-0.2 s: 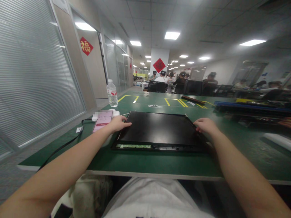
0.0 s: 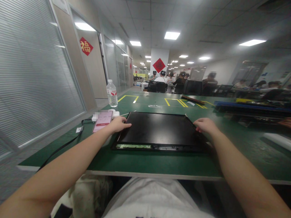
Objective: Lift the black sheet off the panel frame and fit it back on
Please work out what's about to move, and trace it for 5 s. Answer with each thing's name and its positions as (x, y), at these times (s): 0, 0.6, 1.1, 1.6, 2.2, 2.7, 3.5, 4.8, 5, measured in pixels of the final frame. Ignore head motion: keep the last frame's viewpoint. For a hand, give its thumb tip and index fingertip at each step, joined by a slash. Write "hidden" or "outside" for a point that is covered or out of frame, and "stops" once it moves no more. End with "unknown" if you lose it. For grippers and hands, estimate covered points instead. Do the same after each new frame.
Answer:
left hand: (132, 125)/(128, 126) (132, 126)/(128, 127) (133, 126)/(131, 123) (133, 136)/(136, 125) (128, 143)/(138, 129) (127, 144)/(140, 129) (131, 138)/(137, 129) (124, 125)/(129, 125) (125, 125)/(129, 124)
right hand: (194, 124)/(193, 126) (194, 124)/(193, 125) (194, 124)/(193, 125) (193, 123)/(191, 123) (190, 128)/(186, 127) (190, 128)/(186, 127) (190, 127)/(186, 127) (195, 130)/(193, 131) (195, 130)/(193, 131)

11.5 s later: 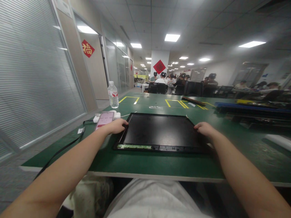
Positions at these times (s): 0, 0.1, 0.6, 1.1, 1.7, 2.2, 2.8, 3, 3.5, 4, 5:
black sheet: (160, 129) (160, 129) (160, 129) (160, 130) (159, 130) (159, 127) (159, 127) (159, 127) (159, 126) (159, 124) (165, 114)
left hand: (122, 129)/(129, 126) (122, 129)/(130, 126) (123, 129)/(129, 126) (123, 128)/(128, 125) (125, 128)/(130, 122) (128, 122)/(131, 114) (131, 121)/(129, 117) (133, 122)/(132, 118) (132, 122)/(131, 117) (132, 120)/(132, 115) (128, 111)/(129, 107)
right hand: (199, 132)/(193, 129) (199, 132)/(193, 129) (199, 132)/(193, 130) (199, 132)/(193, 130) (198, 130)/(196, 128) (197, 130)/(195, 131) (196, 129)/(194, 130) (196, 129)/(194, 131) (196, 129)/(194, 130) (195, 129)/(193, 129) (202, 109)/(196, 109)

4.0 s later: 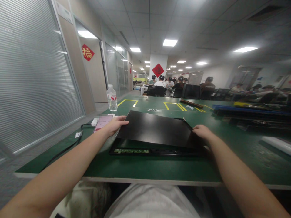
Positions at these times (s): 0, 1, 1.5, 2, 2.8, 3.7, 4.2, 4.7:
black sheet: (158, 127) (163, 117) (172, 115) (202, 112) (210, 122) (206, 123) (205, 122) hidden
left hand: (130, 123)/(130, 118) (127, 114)/(128, 111) (130, 116)/(131, 114) (132, 117)/(131, 122) (134, 136)/(135, 131) (133, 135)/(135, 131) (133, 135)/(135, 131) (132, 123)/(132, 120)
right hand: (194, 132)/(191, 132) (200, 112)/(194, 112) (209, 114)/(206, 111) (220, 116)/(225, 114) (218, 120)/(223, 119) (213, 129)/(217, 126) (211, 125)/(215, 124) unknown

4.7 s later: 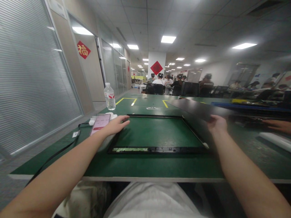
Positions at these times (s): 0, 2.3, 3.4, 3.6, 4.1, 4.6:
black sheet: hidden (154, 120) (155, 122) (155, 123) (155, 124) (156, 126)

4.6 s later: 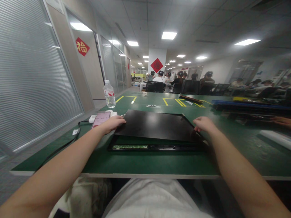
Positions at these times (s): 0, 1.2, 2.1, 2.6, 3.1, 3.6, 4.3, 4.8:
left hand: (128, 122)/(127, 122) (130, 124)/(127, 121) (129, 120)/(130, 116) (129, 122)/(127, 118) unknown
right hand: (193, 123)/(192, 124) (195, 121)/(194, 123) (195, 131)/(191, 129) stops

